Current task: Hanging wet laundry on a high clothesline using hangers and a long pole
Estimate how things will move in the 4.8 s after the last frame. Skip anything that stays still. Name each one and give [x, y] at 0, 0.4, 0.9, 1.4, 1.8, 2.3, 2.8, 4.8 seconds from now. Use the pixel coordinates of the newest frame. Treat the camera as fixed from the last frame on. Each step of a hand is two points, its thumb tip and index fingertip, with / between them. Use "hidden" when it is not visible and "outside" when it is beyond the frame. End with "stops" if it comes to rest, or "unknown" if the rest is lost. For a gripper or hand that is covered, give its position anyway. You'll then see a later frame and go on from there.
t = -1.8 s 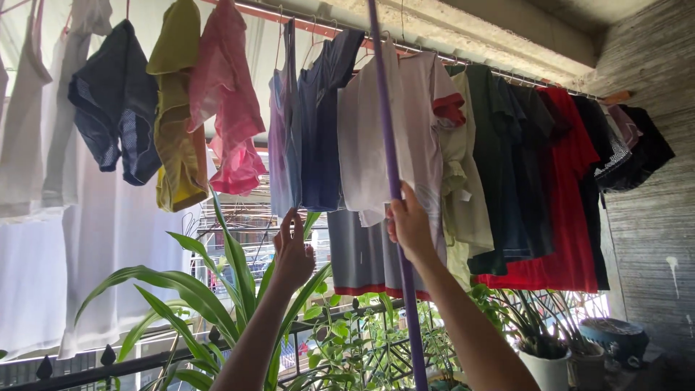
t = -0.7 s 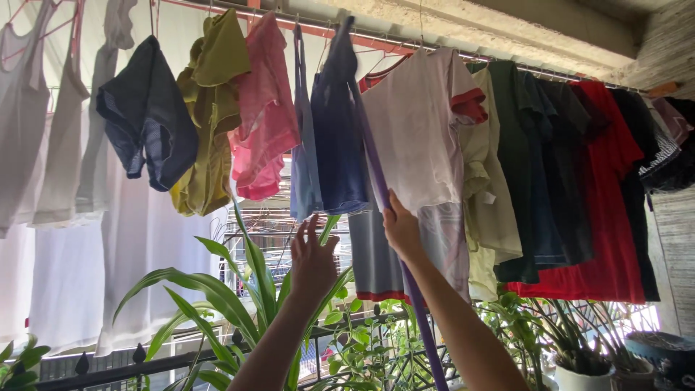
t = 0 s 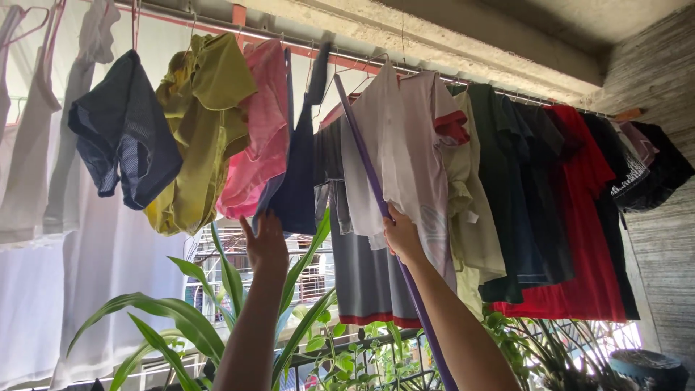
long purple pole: [393, 228] [386, 231] [393, 216] [451, 214] [502, 251] [479, 261] [301, 308] hidden
hanger with gray pants and white cloth: [364, 157] [364, 157] [366, 150] [398, 148] [434, 210] [365, 267] [74, 322] hidden
yellow-green blouse: [201, 136] [201, 136] [201, 136] [201, 136] [201, 136] [201, 136] [201, 136] [224, 159]
pink garment: [258, 130] [245, 130] [217, 143] [217, 143] [217, 143] [217, 143] [217, 143] [305, 145]
dark blue briefs: [125, 130] [125, 130] [125, 130] [125, 130] [125, 130] [125, 130] [125, 130] [186, 138]
light blue top: [277, 179] [272, 140] [269, 120] [313, 211] stops
navy T-shirt: [302, 152] [293, 157] [289, 152] [335, 91] stops
left hand: [277, 239]/[277, 219] [263, 242]/[265, 221] [270, 247]/[274, 222] [321, 262]/[317, 246] [404, 271]/[351, 264] [336, 366]/[316, 333] outside/[155, 368] [256, 175]/[250, 165]
right hand: [384, 219]/[386, 206] [377, 217]/[380, 205] [385, 200]/[388, 187] [454, 232]/[455, 212] [535, 331]/[529, 290] outside outside unknown

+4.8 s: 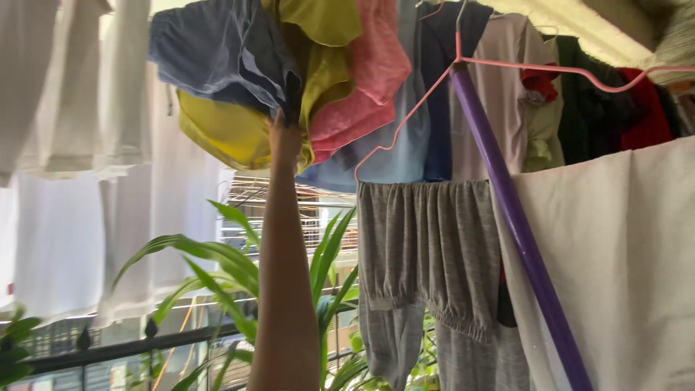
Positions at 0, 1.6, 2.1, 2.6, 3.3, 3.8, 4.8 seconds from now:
long purple pole: hidden hidden [356, 216] [272, 152] [253, 163] [222, 174] [467, 229]
hanger with gray pants and white cloth: hidden hidden [336, 164] [235, 51] [231, 72] [215, 84] [215, 84]
yellow-green blouse: [293, 87] [346, 64] stops
pink garment: [364, 81] [410, 71] stops
dark blue briefs: [228, 60] [307, 65] stops
left hand: [292, 114]/[284, 102] [260, 156]/[266, 147] [163, 164]/[161, 132] [63, 173]/outside [113, 226]/[112, 181] [173, 222]/[182, 208] [427, 383]/[428, 375]

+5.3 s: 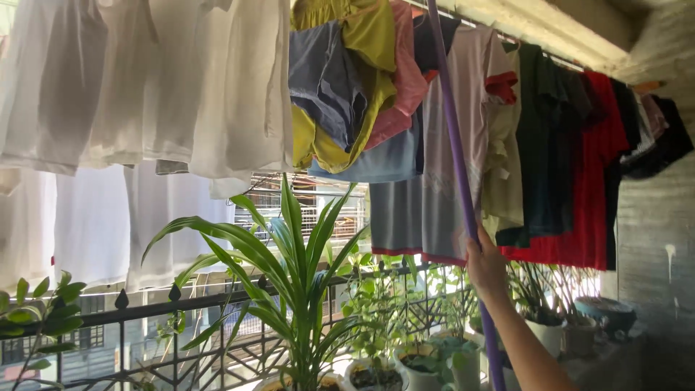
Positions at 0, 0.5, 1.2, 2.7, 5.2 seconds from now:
long purple pole: [467, 206] [442, 178] [418, 175] [379, 187] hidden
navy T-shirt: [429, 54] [429, 54] [429, 54] [429, 54] [433, 74]
right hand: [465, 241]/[469, 224] [448, 219]/[450, 201] [425, 193]/[421, 172] [383, 210]/[380, 193] unknown

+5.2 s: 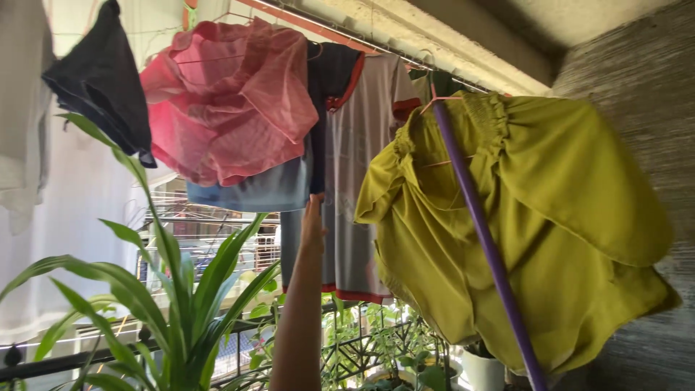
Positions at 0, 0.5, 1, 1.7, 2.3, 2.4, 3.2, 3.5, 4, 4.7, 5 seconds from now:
long purple pole: hidden [425, 227] [362, 204] [335, 220] [272, 220] [261, 220] [299, 195] [241, 217] [227, 213] [217, 217] [209, 217]
yellow-green blouse: hidden [421, 163] [332, 88] [330, 113] stops
pink garment: [228, 103] [228, 103] [228, 103] [228, 103] [77, 48] [60, 38] [163, 68] [163, 68] [163, 68] [194, 78] [189, 77]
light blue top: [255, 190] [255, 190] [231, 138] [214, 102] [202, 146] [200, 152] [192, 183] stops
navy T-shirt: [323, 109] [295, 100] [251, 103] [259, 96] [175, 83] [156, 77] [243, 100] stops
left hand: [312, 191]/[321, 192] [268, 184]/[256, 173] [257, 180]/[242, 169] [263, 186]/[250, 176] [194, 191]/[180, 181] [185, 192]/[170, 181] [252, 232]/[236, 203] [215, 255]/[203, 219] [152, 274]/[148, 233] [118, 291]/[117, 253] [105, 301]/[114, 257]

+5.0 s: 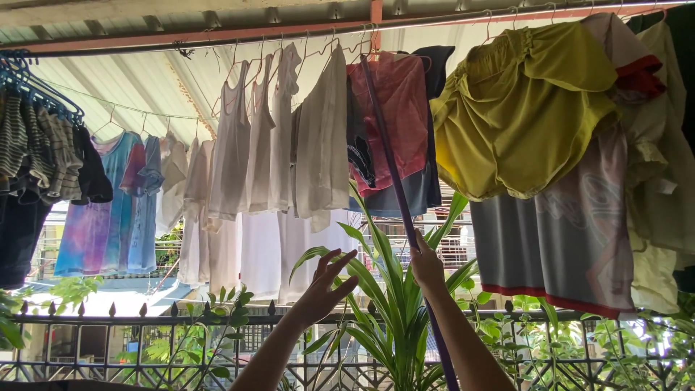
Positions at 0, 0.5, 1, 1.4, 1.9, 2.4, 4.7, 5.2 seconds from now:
long purple pole: [408, 223] [409, 224] [406, 221] [411, 223] [410, 223] [399, 219] [634, 215] [543, 190]
pink garment: [391, 119] [392, 117] [393, 115] [388, 116] [393, 118] [388, 114] [613, 133] [494, 89]
left hand: [355, 280]/[355, 252] [359, 283]/[359, 255] [352, 285]/[354, 257] [356, 285]/[357, 257] [346, 285]/[347, 258] [336, 269]/[342, 253] [554, 269]/[511, 225] [462, 268]/[439, 225]
right hand: [413, 248]/[418, 229] [415, 248]/[413, 231] [401, 259]/[411, 255] [412, 244]/[411, 252] [410, 236]/[410, 246] [400, 233]/[396, 240] outside [548, 214]/[549, 220]

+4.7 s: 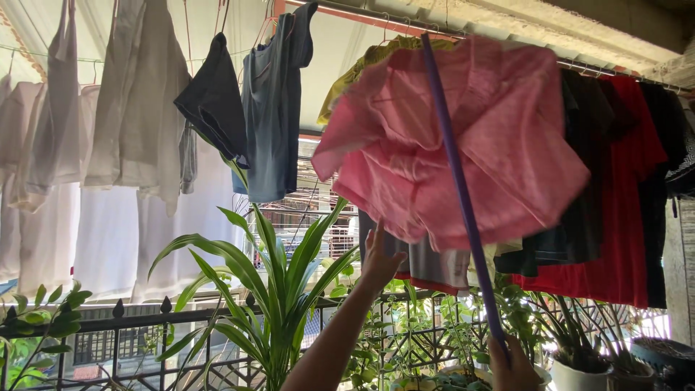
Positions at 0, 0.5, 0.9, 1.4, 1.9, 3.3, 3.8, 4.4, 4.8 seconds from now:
long purple pole: [467, 212] [408, 186] [397, 196] [386, 204] [352, 206] [343, 197] [333, 190] [323, 186] [324, 189]
pink garment: [456, 141] [373, 85] [356, 98] [376, 97] stops
light blue top: [266, 119] [266, 119] [266, 119] [266, 119] [266, 119] [284, 105] [287, 109] [289, 105] [288, 97]
left hand: [408, 255]/[380, 216] [333, 254]/[317, 212] [315, 262]/[301, 221] [315, 268]/[308, 243] [286, 249]/[279, 229] [335, 225]/[320, 197] [326, 224]/[310, 196] [311, 217]/[296, 189] [315, 211]/[300, 180]
right hand: [491, 340]/[493, 336] [410, 207]/[411, 213] [398, 211]/[399, 216] [389, 228]/[384, 222] [352, 231]/[357, 214] [347, 215]/[350, 203] [340, 217]/[340, 204] [329, 216]/[326, 206] [329, 211]/[325, 199]

